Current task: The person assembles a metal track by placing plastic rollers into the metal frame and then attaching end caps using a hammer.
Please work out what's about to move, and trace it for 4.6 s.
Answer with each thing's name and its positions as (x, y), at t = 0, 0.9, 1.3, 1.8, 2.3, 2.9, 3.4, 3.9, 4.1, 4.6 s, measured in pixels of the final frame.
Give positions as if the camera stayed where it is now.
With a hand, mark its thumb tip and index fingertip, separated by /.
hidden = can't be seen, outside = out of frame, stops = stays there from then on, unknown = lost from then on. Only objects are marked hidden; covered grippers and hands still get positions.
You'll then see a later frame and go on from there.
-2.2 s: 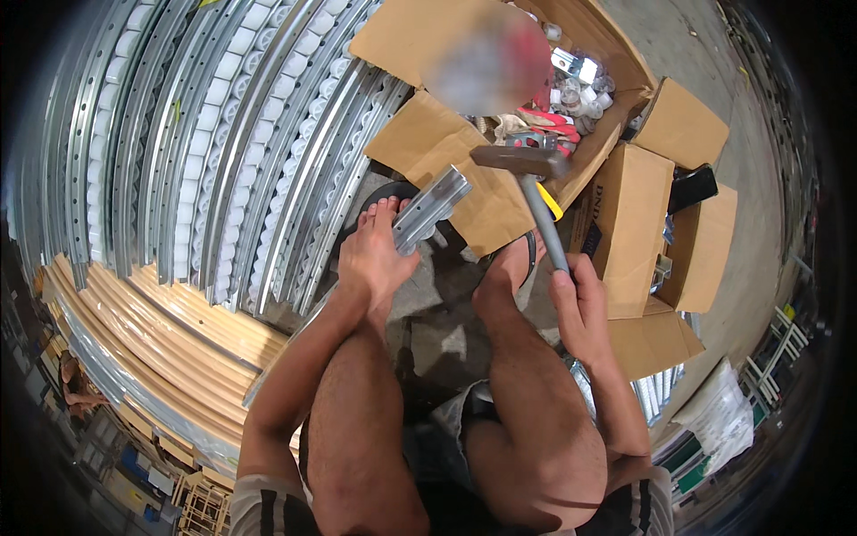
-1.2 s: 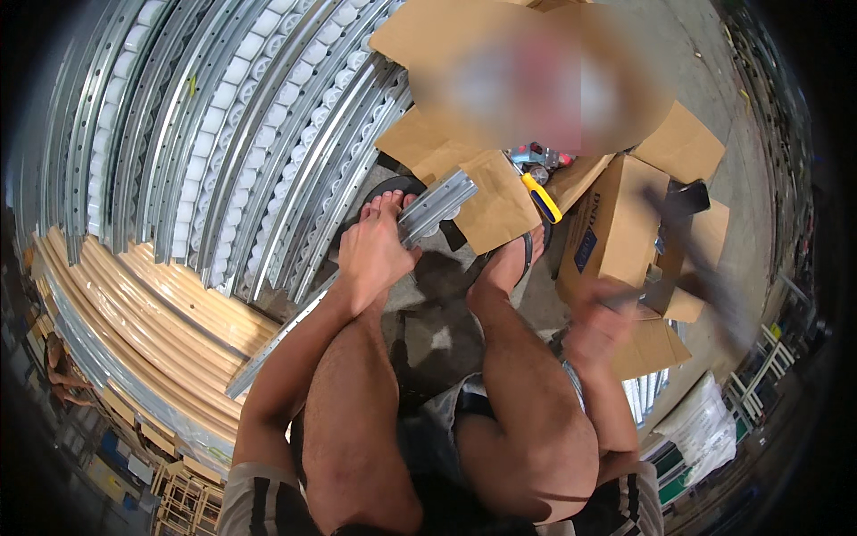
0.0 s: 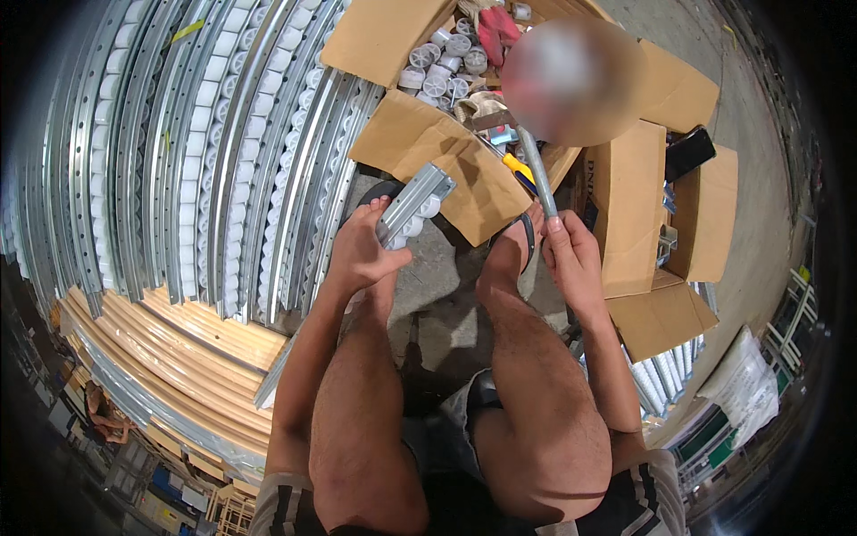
metal roller track with white rollers: (395, 229) (377, 218) (379, 210) (377, 218) (374, 212) (375, 216) (379, 213) (396, 222) (399, 216) (424, 182)
hammer with metal handle: (538, 174) (542, 190) (525, 205) (534, 201) (544, 200) (528, 183) (495, 119) (481, 125) stops
metal end cap bracket: (502, 134) (502, 134) (502, 134) (502, 134) (502, 134) (502, 134) (502, 134) (502, 134) (502, 134) (483, 142)
left hand: (405, 251)/(390, 210) (396, 222)/(391, 213) (406, 225)/(391, 207) (398, 233)/(377, 211) (384, 237)/(378, 211) (393, 237)/(385, 212) (393, 236)/(381, 210) (410, 227)/(391, 203) (407, 223)/(390, 201) (438, 193)/(413, 170)
right hand: (553, 218)/(549, 242) (550, 247)/(548, 256) (542, 260)/(542, 258) (553, 259)/(552, 253) (556, 254)/(556, 249) (553, 240)/(550, 252) (500, 153)/(507, 164) (523, 133)/(519, 113) (526, 128)/(518, 109) (514, 154)/(502, 119)

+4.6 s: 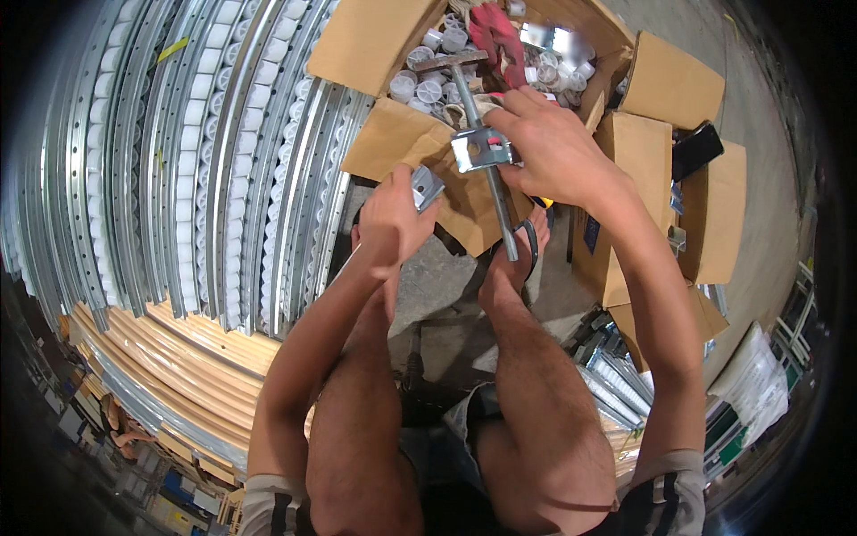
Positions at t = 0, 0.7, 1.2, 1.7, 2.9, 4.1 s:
metal roller track with white rollers: (423, 190) (416, 228) (412, 229) (419, 229) (409, 214) (408, 207)
hammer with metal handle: (474, 123) (474, 123) (474, 123) (474, 123) (474, 123) (585, 115)
metal end cap bracket: (482, 149) (436, 203) (433, 201) (435, 206) (434, 171) (433, 165)
left hand: (439, 201)/(413, 179) (437, 226)/(409, 192) (435, 224)/(413, 177) (460, 223)/(410, 175) (444, 200)/(407, 173) (437, 197)/(406, 172)
right hand: (514, 161)/(501, 125) (472, 175)/(444, 154) (481, 184)/(451, 158) (477, 190)/(463, 170) (500, 133)/(522, 125) (591, 182)/(584, 198)

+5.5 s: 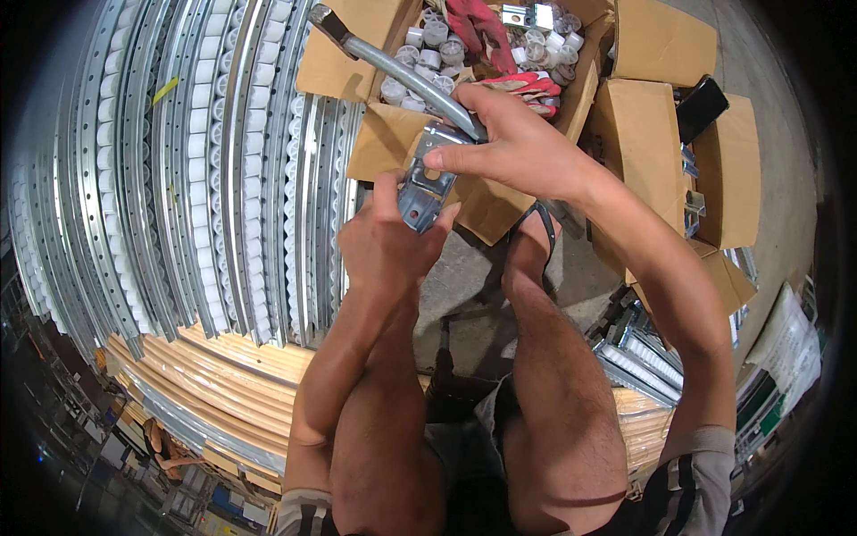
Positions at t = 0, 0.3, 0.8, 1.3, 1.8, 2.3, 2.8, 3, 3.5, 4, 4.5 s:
metal roller track with white rollers: (416, 221) (414, 221) (412, 221) (408, 222) (407, 220) (405, 216) (406, 216) (406, 215) (404, 219) (422, 210) (358, 286)
hammer with metal handle: (422, 88) (424, 82) (442, 79) (437, 82) (434, 81) (432, 83) (585, 103) (586, 112) (567, 127) (551, 139) (541, 121)
metal end cap bracket: (431, 174) (432, 173) (433, 173) (431, 174) (427, 172) (427, 171) (430, 170) (429, 171) (426, 176) (443, 175) (453, 168)
right hand: (433, 160)/(452, 128) (434, 155)/(456, 129) (441, 153)/(461, 133) (438, 154)/(457, 130) (431, 149)/(456, 135) (428, 152)/(455, 134) (594, 150)/(590, 170) (585, 179)/(578, 197) (579, 192)/(576, 201) (579, 181)/(576, 195) (575, 159)/(582, 183)

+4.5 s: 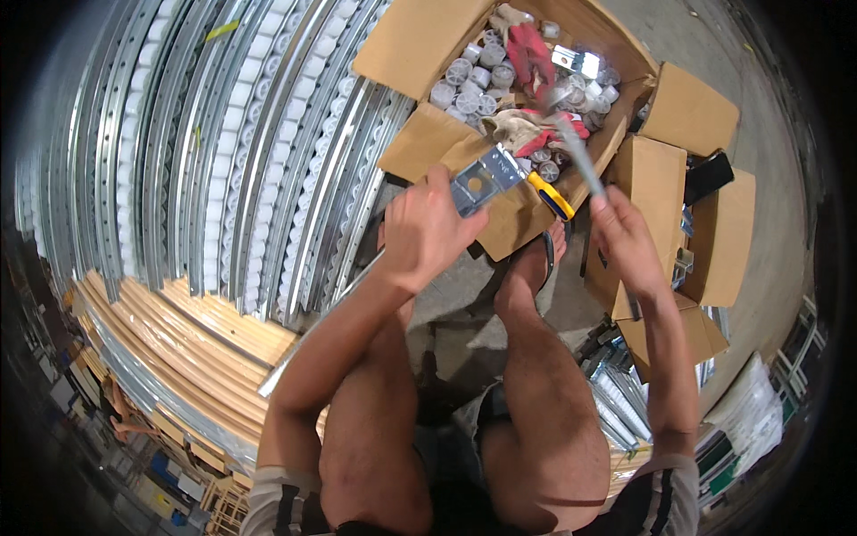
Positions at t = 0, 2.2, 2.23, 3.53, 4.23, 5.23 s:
metal roller track with white rollers: (368, 272) (363, 240) (363, 239) (384, 269) (387, 276) (379, 277)
hammer with metal handle: (580, 157) (546, 223) (553, 228) (642, 123) (588, 186) (562, 199)
metal end cap bracket: (483, 180) (450, 140) (451, 139) (495, 158) (505, 165) (488, 174)
left hand: (478, 209)/(442, 183) (376, 262)/(356, 251) (377, 264)/(357, 253) (391, 281)/(364, 272) stops
right hand: (595, 196)/(596, 218) (538, 250)/(545, 247) (540, 254)/(545, 250) (635, 175)/(630, 198) (596, 212)/(605, 225) (591, 214)/(597, 229)

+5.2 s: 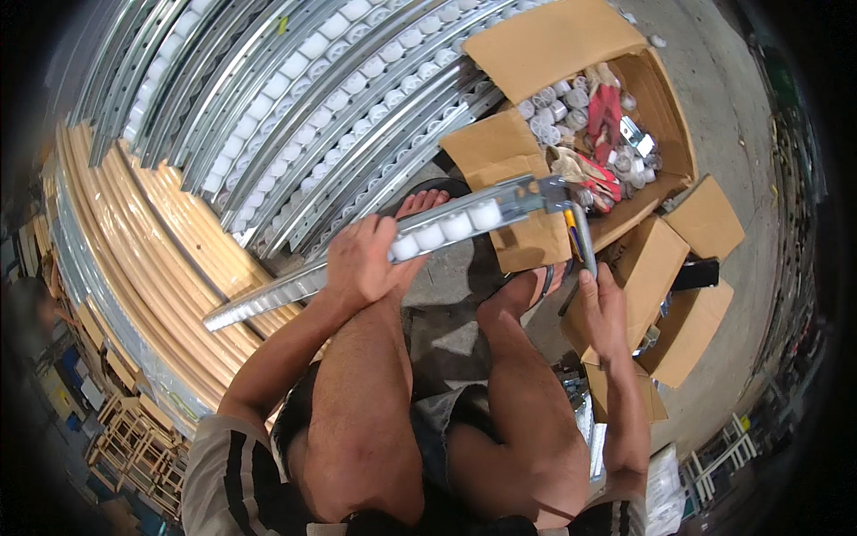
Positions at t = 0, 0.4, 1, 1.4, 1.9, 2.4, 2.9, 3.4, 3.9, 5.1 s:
metal roller track with white rollers: (399, 247) (409, 243) (417, 249) (406, 253) (404, 257) (405, 258) (405, 258) (406, 258) (404, 262) (408, 246)
hammer with metal handle: (585, 244) (680, 222) (614, 249) (638, 218) (614, 237) (607, 243) (609, 237) (608, 242) (586, 253) (598, 242)
metal end cap bracket: (541, 196) (554, 192) (552, 193) (538, 204) (529, 208) (529, 214) (532, 216) (530, 215) (526, 223) (519, 210)
left hand: (413, 255)/(391, 236) (415, 257)/(394, 241) (417, 261)/(399, 240) (412, 262)/(393, 247) (411, 264)/(393, 247) (409, 266)/(392, 248) (410, 271)/(394, 246) (411, 271)/(395, 247) (408, 270)/(394, 247) (412, 255)/(409, 219)
right hand: (606, 266)/(603, 280) (638, 255)/(628, 272) (608, 275)/(607, 285) (622, 258)/(618, 276) (616, 269)/(610, 285) (606, 274)/(601, 291) (607, 267)/(598, 282) (604, 272)/(595, 289) (592, 278)/(585, 294) (591, 275)/(578, 295)

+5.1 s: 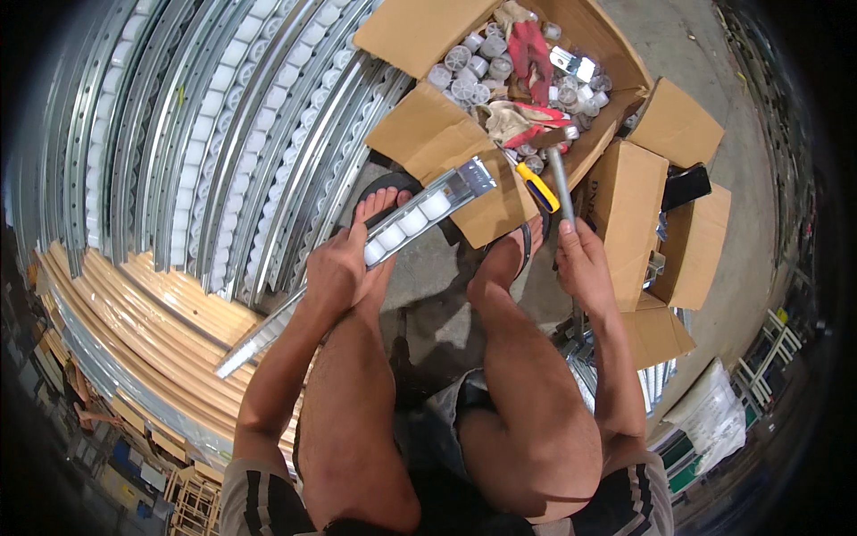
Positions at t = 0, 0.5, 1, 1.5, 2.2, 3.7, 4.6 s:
metal roller track with white rollers: (370, 252) (352, 249) (345, 251) (336, 269) (65, 361) (371, 210) (396, 191)
hammer with metal handle: (561, 186) (554, 215) (542, 225) (556, 236) (555, 231) (545, 225) (547, 237)
metal end cap bracket: (469, 180) (447, 171) (441, 172) (454, 192) (241, 367) (248, 357) hidden
left hand: (378, 259)/(362, 226) (375, 241)/(355, 221) (393, 214)/(384, 191) (256, 311)/(270, 299) unknown
right hand: (562, 223)/(557, 247) (550, 247)/(546, 265) (539, 255)/(544, 267) (555, 265)/(557, 278) (547, 262)/(540, 276) (526, 251)/(537, 252) (658, 242)/(659, 246)

